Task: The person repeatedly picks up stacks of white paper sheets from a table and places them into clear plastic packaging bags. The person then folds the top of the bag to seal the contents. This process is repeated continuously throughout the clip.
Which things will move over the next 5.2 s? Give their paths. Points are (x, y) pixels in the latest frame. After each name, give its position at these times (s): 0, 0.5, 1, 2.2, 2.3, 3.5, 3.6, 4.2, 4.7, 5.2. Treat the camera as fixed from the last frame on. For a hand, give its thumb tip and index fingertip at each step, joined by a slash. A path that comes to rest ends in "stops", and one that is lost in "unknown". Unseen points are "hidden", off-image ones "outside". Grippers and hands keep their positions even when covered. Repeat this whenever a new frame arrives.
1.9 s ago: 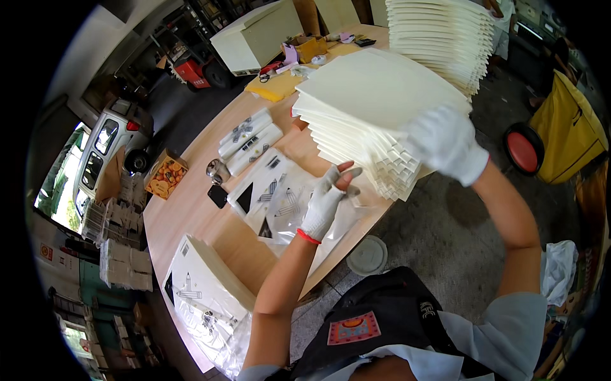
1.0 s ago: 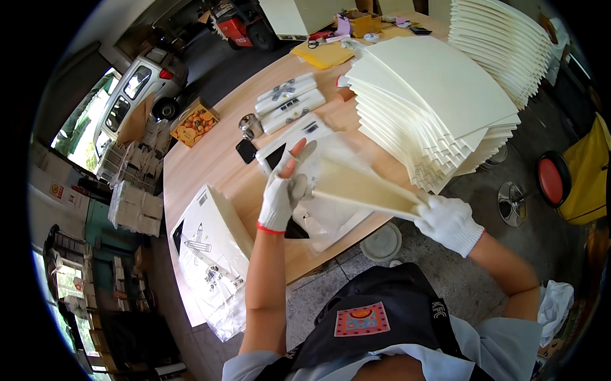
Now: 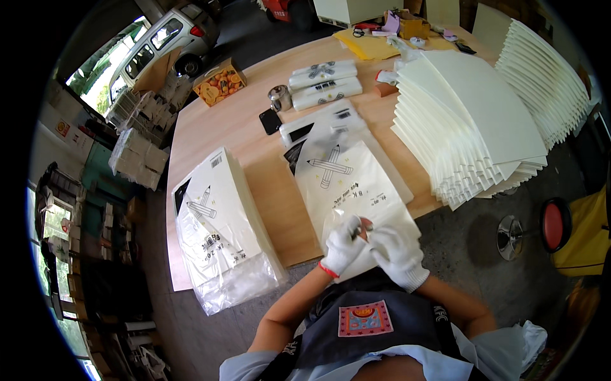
stack of white paper sheets: (363, 205) (353, 224) (353, 223) (348, 199) (342, 202) (209, 215) stops
clear printed plastic bag: (342, 181) (352, 222) (353, 225) (350, 210) (344, 212) (213, 228) stops
clear printed plastic bag: (334, 129) (334, 129) (334, 129) (334, 129) (334, 129) (346, 163) (344, 162) (342, 166) (337, 171) (340, 160)
left hand: (368, 235)/(370, 230) (314, 272)/(309, 276) (315, 274)/(309, 281) (323, 256)/(325, 251) (318, 256)/(320, 251) (367, 209)/(361, 208) (367, 205)/(361, 205) (326, 149)/(327, 149) (351, 163)/(350, 152) (394, 161)/(391, 139)
right hand: (374, 248)/(378, 227) (402, 269)/(397, 243) (410, 256)/(403, 255) (394, 237)/(388, 232) (385, 240)/(379, 236) (387, 256)/(385, 261) (387, 253)/(384, 259) (373, 193)/(379, 199) (347, 189)/(344, 179) (492, 164)/(500, 150)

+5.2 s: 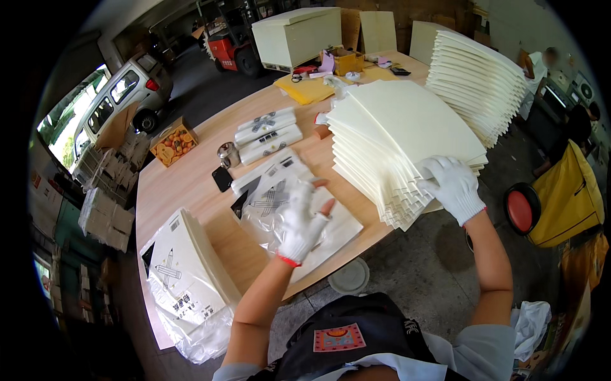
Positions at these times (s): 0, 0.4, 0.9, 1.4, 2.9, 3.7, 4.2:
stack of white paper sheets: (418, 122) (400, 173) (382, 191) (346, 250) (310, 242) (307, 235) (273, 246)
clear printed plastic bag: (279, 211) (277, 217) (277, 217) (274, 229) (301, 239) (311, 245) (276, 253)
left hand: (327, 203)/(321, 183) (366, 196)/(371, 192) (375, 271)/(361, 229) (314, 256)/(317, 243) (342, 277)/(343, 272) (300, 322)/(294, 321) (260, 306)/(264, 307)
right hand: (423, 180)/(430, 165) (409, 232)/(413, 202) (374, 246)/(378, 230) (357, 255)/(359, 252) (359, 263)/(362, 254) (379, 281)/(387, 281) (325, 281)/(319, 283)

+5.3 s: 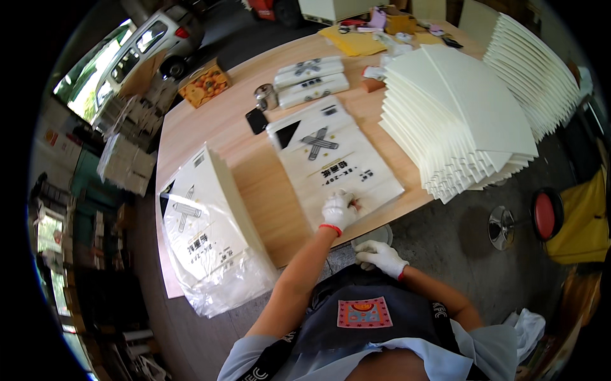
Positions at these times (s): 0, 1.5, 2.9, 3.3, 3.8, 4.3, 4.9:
stack of white paper sheets: (482, 97) (482, 97) (482, 97) (482, 97) (488, 107) (443, 165) (378, 211)
clear printed plastic bag: (332, 162) (335, 162) (323, 171) (326, 169) (331, 167) (331, 167) (315, 172)
left hand: (355, 204)/(352, 201) (345, 196)/(345, 194) (349, 159)/(348, 151) (331, 164)/(321, 139) (448, 143)/(448, 142) (407, 206)/(402, 172) (343, 183)/(344, 169)
right hand: (360, 255)/(358, 252) (376, 224)/(373, 229) (336, 180)/(337, 175) (385, 207)/(382, 193) (475, 154)/(484, 144) (469, 203)/(465, 176) (418, 238)/(425, 235)

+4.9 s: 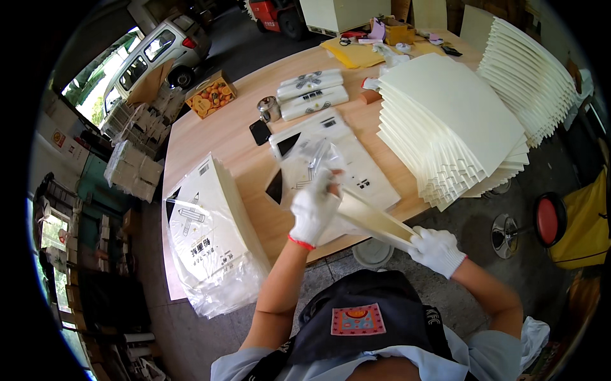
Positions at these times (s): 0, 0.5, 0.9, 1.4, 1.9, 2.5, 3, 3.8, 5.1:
stack of white paper sheets: (374, 219) (359, 194) (342, 217) (347, 232) (339, 206) (199, 210) (200, 221) stops
clear printed plastic bag: (310, 181) (329, 174) (329, 199) (346, 234) (342, 216) (205, 223) (204, 236) stops
clear printed plastic bag: (346, 162) (346, 162) (346, 162) (346, 162) (346, 162) (346, 162) (346, 162) (334, 169) (376, 171)
left hand: (337, 191)/(338, 178) (394, 230)/(408, 223) (358, 256)/(362, 252) (326, 307)/(322, 307) (306, 286)/(305, 290) (168, 282)/(175, 281) (293, 295)/(292, 291) (338, 195)/(341, 192) (392, 172)/(389, 151)
right hand: (412, 246)/(419, 243) (367, 222)/(363, 211) (389, 234)/(393, 227) (401, 292)/(407, 289) (408, 254)/(409, 254) (269, 240)/(269, 244) (301, 292)/(299, 287) (349, 190)/(345, 193) (486, 174)/(487, 158)

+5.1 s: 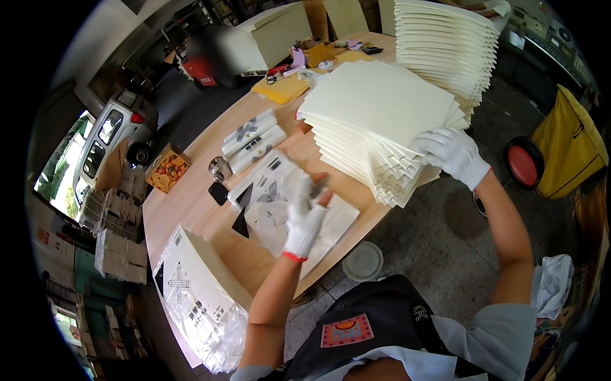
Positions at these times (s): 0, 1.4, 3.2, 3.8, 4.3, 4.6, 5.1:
stack of white paper sheets: (382, 100) (342, 234) (304, 239) (179, 297) (187, 291) stops
clear printed plastic bag: (282, 210) (249, 236) (305, 248) (184, 309) (193, 303) stops
left hand: (331, 193)/(323, 176) (327, 253)/(319, 233) (300, 306)/(304, 306) (185, 357)/(191, 356) (316, 283)/(314, 281) (320, 237)/(319, 234) (289, 209)/(291, 212)
right hand: (426, 157)/(421, 142) (362, 246)/(367, 240) (375, 250)/(372, 248) (228, 299)/(232, 303) (328, 291)/(327, 287) (347, 276)/(345, 273) (316, 223)/(320, 225)

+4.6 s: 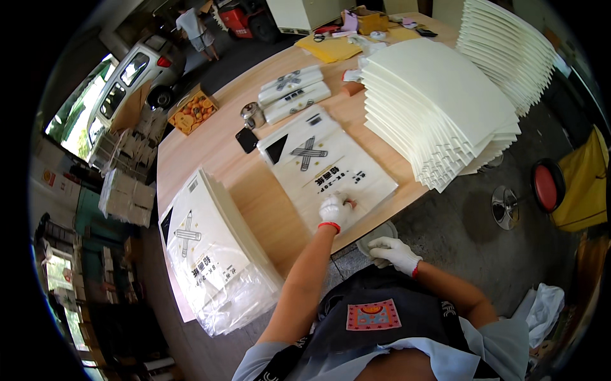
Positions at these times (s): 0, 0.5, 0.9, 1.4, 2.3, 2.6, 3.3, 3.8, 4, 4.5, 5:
stack of white paper sheets: (447, 88) (447, 88) (447, 88) (447, 88) (421, 151) (435, 154) (379, 221) (352, 185) (338, 187) (347, 214) (350, 227)
clear printed plastic bag: (325, 170) (325, 172) (323, 175) (327, 173) (344, 169) (344, 169) (315, 190) (322, 166) (318, 161) (318, 168) (348, 227)
left hand: (350, 203)/(349, 200) (327, 167)/(328, 171) (330, 164)/(328, 161) (321, 170)/(309, 152) (394, 194)/(385, 161) (426, 249)/(419, 198) (383, 264)/(381, 260) (395, 224)/(402, 215) (371, 223)/(378, 217) (304, 225)/(302, 229) (336, 303)/(332, 307)
right hand: (373, 250)/(370, 245) (349, 188)/(352, 191) (333, 184)/(333, 187) (440, 173)/(441, 158) (471, 182)/(467, 154) (432, 217)/(435, 195) (402, 229)/(394, 230) (372, 222)/(368, 210) (371, 227)/(371, 207) (378, 184)/(381, 179) (423, 276)/(431, 276)

